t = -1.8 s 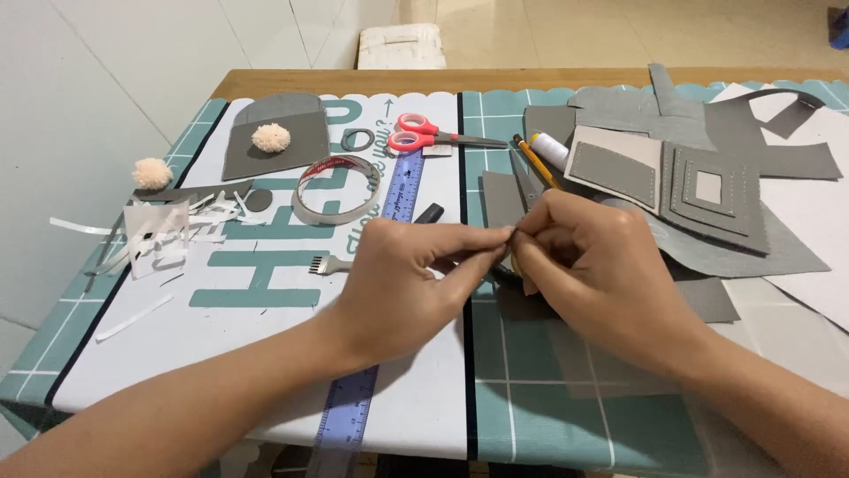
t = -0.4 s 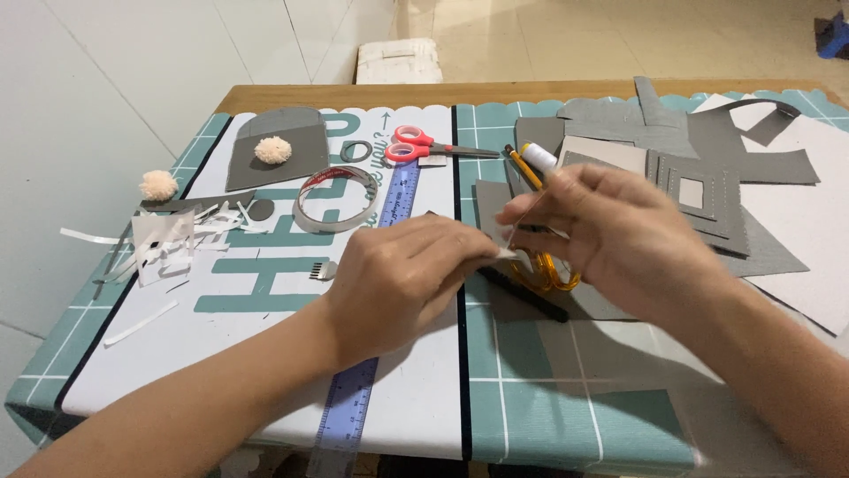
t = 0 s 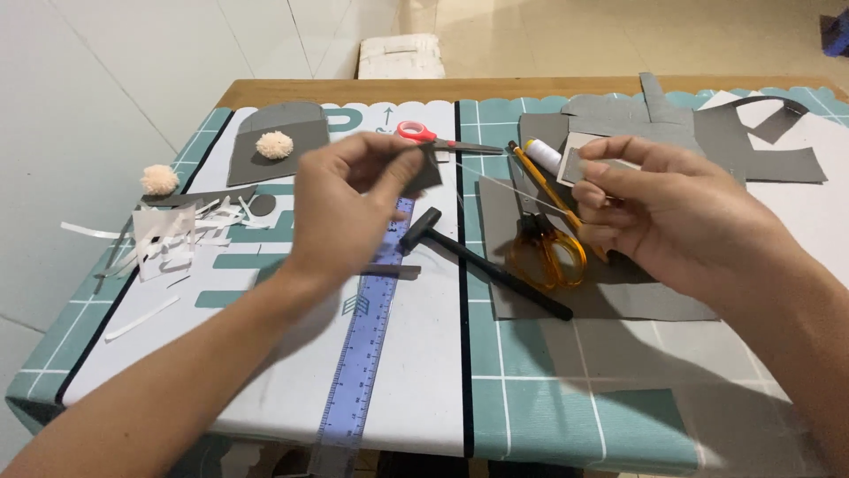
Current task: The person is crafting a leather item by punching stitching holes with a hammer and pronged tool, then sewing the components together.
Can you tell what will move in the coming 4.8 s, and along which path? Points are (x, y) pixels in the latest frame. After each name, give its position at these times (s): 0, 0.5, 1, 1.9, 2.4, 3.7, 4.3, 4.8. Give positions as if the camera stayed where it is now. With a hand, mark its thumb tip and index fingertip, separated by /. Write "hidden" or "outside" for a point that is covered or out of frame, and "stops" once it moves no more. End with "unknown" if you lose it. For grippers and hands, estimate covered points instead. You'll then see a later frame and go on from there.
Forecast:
small gray leather square: (423, 170) (380, 138) (411, 151) (474, 221) (477, 229) (478, 235) stops
sewing needle with white thread: (584, 179) (681, 100) (613, 152) (511, 217) (508, 221) stops
left hand: (421, 155)/(422, 156) (373, 122)/(372, 121) (410, 151)/(413, 125) (477, 213)/(488, 189) (482, 221)/(492, 197) (484, 225)/(496, 202) stops
right hand: (584, 166)/(583, 163) (684, 102)/(691, 65) (627, 162)/(595, 126) (520, 220)/(520, 251) (517, 223)/(520, 256) (513, 230)/(516, 264) (515, 226)/(507, 256) (515, 227)/(504, 255)

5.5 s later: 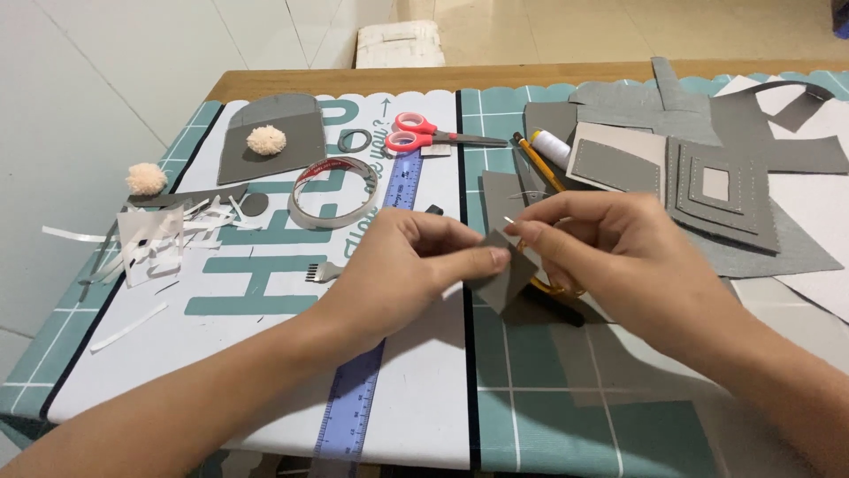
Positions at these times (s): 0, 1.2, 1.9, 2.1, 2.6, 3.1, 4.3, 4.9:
small gray leather square: (503, 272) (499, 252) (450, 344) (454, 344) (473, 302) (472, 331) stops
black hammer: (529, 291) (529, 291) (529, 291) (529, 291) (485, 247) (496, 243) (516, 224) (516, 210)
metal pronged stitching chisel: (328, 272) (328, 272) (328, 272) (328, 272) (328, 272) (328, 272) (426, 276) (416, 268)
left hand: (509, 257)/(504, 268) (499, 251)/(474, 244) (469, 369)/(462, 327) (480, 346)/(469, 326) (456, 304)/(439, 324) (421, 248)/(381, 254) (462, 219)/(456, 224) (454, 212)/(454, 213)
right hand: (519, 226)/(507, 252) (518, 233)/(512, 247) (538, 219)/(539, 216) (515, 245)/(509, 192) (494, 264)/(520, 265) (496, 261)/(544, 285) (482, 319)/(576, 282) (485, 316)/(580, 263)

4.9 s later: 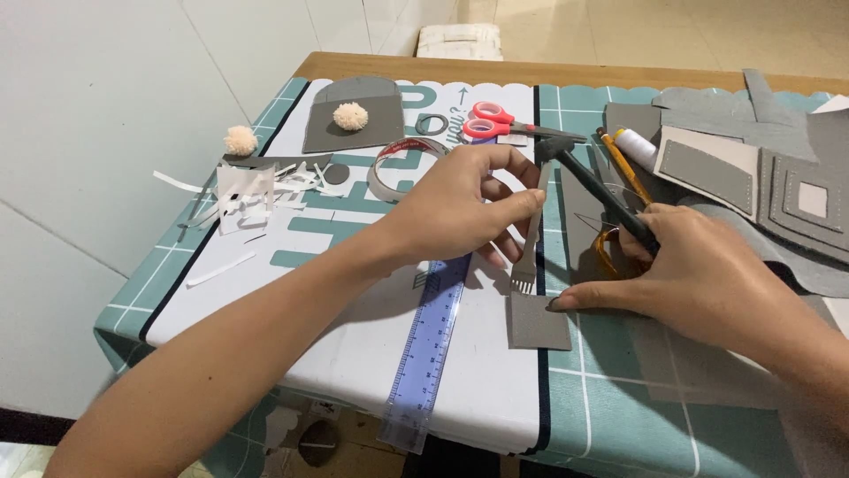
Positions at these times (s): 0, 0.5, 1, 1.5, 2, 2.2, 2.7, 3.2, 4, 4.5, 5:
metal pronged stitching chisel: (533, 231) (528, 228) (524, 229) (524, 230) (522, 229) (523, 229) (523, 231) (516, 221) (518, 228) (522, 229) (528, 230)
left hand: (543, 195)/(539, 198) (531, 199)/(528, 202) (529, 204)/(526, 205) (527, 219)/(526, 207) (529, 225)/(519, 201) (527, 229)/(518, 202) (526, 247)/(517, 216) (529, 212)/(506, 191) (532, 220)/(511, 203) (540, 230)/(517, 207) (538, 254)/(522, 225)

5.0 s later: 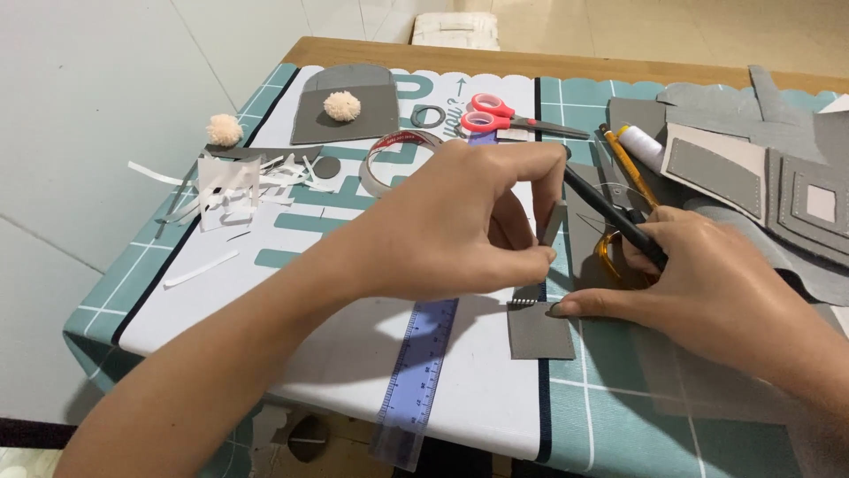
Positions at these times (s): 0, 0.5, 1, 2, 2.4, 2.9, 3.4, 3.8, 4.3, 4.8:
small gray leather square: (540, 331) (543, 337) (540, 333) (531, 273) (531, 273) (531, 273) (531, 273) (531, 273) (531, 273) (548, 270)
black hammer: (610, 211) (607, 211) (611, 216) (624, 219) (662, 144) (661, 198) (671, 226) (794, 80) (802, 75) (631, 152)
metal pronged stitching chisel: (545, 248) (558, 283) (543, 257) (519, 217) (531, 218) (524, 226) (532, 219) (532, 218) (533, 218) (536, 202)
left hand: (542, 261)/(527, 231) (543, 304)/(553, 282) (533, 282)/(514, 246) (530, 223)/(515, 204) (536, 229)/(524, 211) (529, 218)/(548, 221) (540, 228)/(550, 232) (536, 228)/(551, 222) (536, 232)/(550, 227) (545, 210)/(564, 197)
right hand: (554, 311)/(668, 284) (562, 308)/(669, 287) (555, 313)/(669, 288) (668, 180)/(650, 208) (770, 177)/(720, 204) (754, 230)/(732, 239) (747, 245)/(725, 254) outside/(826, 213) outside/(821, 205) (688, 177)/(713, 191)

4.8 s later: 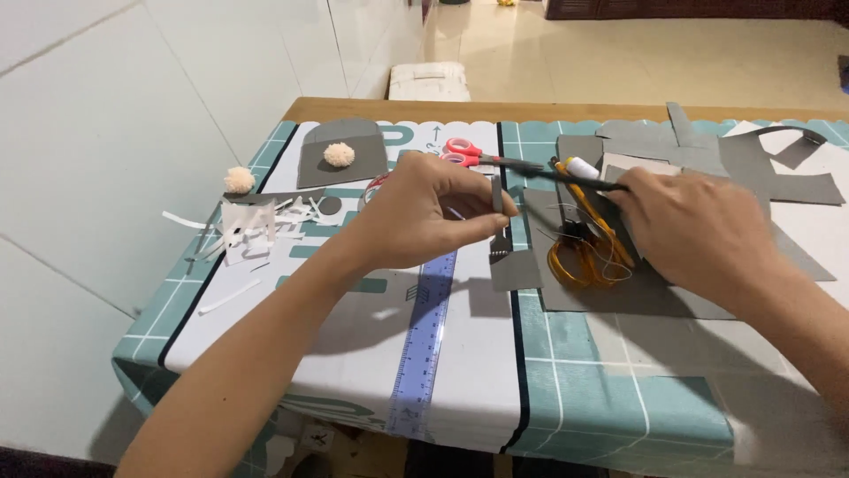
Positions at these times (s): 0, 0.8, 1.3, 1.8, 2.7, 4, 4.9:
small gray leather square: (515, 271) (541, 255) (552, 250) (556, 238) (532, 210) (532, 234) (543, 225)
metal pronged stitching chisel: (499, 218) (447, 164) hidden hidden hidden hidden hidden
sewing needle with white thread: hidden hidden hidden hidden (567, 207) (545, 221) (572, 193)
left hand: (506, 223)/(518, 213) (457, 141)/(476, 157) (543, 243)/(523, 237) (532, 246)/(537, 244) (524, 217)/(530, 196) (528, 233)/(531, 225) (521, 236)/(541, 227)
right hand: (617, 193)/(638, 203) (559, 233)/(563, 267) (563, 222)/(567, 251) (583, 248)/(567, 239) (579, 226)/(568, 228) (564, 240)/(546, 250) (586, 203)/(566, 196)

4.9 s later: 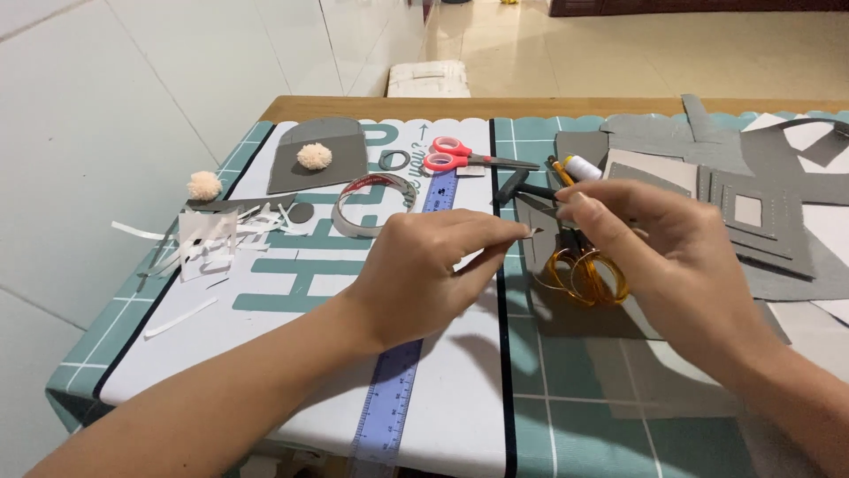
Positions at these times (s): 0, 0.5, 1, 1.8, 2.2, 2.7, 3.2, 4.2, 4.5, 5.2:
small gray leather square: (531, 234) (550, 266) (509, 277) (510, 255) (512, 261) (513, 262) (512, 266) (537, 260) (541, 265) (508, 252)
sewing needle with white thread: (554, 199) (561, 244) (724, 144) (540, 234) (535, 240) (536, 241) (535, 245) (556, 246) (609, 198) (673, 155)
left hand: (503, 247)/(526, 237) (535, 270)/(544, 263) (519, 257)/(534, 250) (510, 238)/(517, 231) (514, 244)/(516, 240) (515, 243)/(517, 239) (513, 251)/(525, 240) (531, 257)/(539, 252) (533, 260)/(538, 260) (511, 234)/(512, 234)
right hand: (578, 208)/(557, 200) (568, 218)/(572, 241) (729, 152)/(736, 136) (556, 244)/(549, 261) (555, 252)/(550, 271) (558, 252)/(549, 270) (553, 257)/(544, 274) (559, 229)/(558, 255) (668, 156)/(666, 174) (677, 136)/(684, 143)

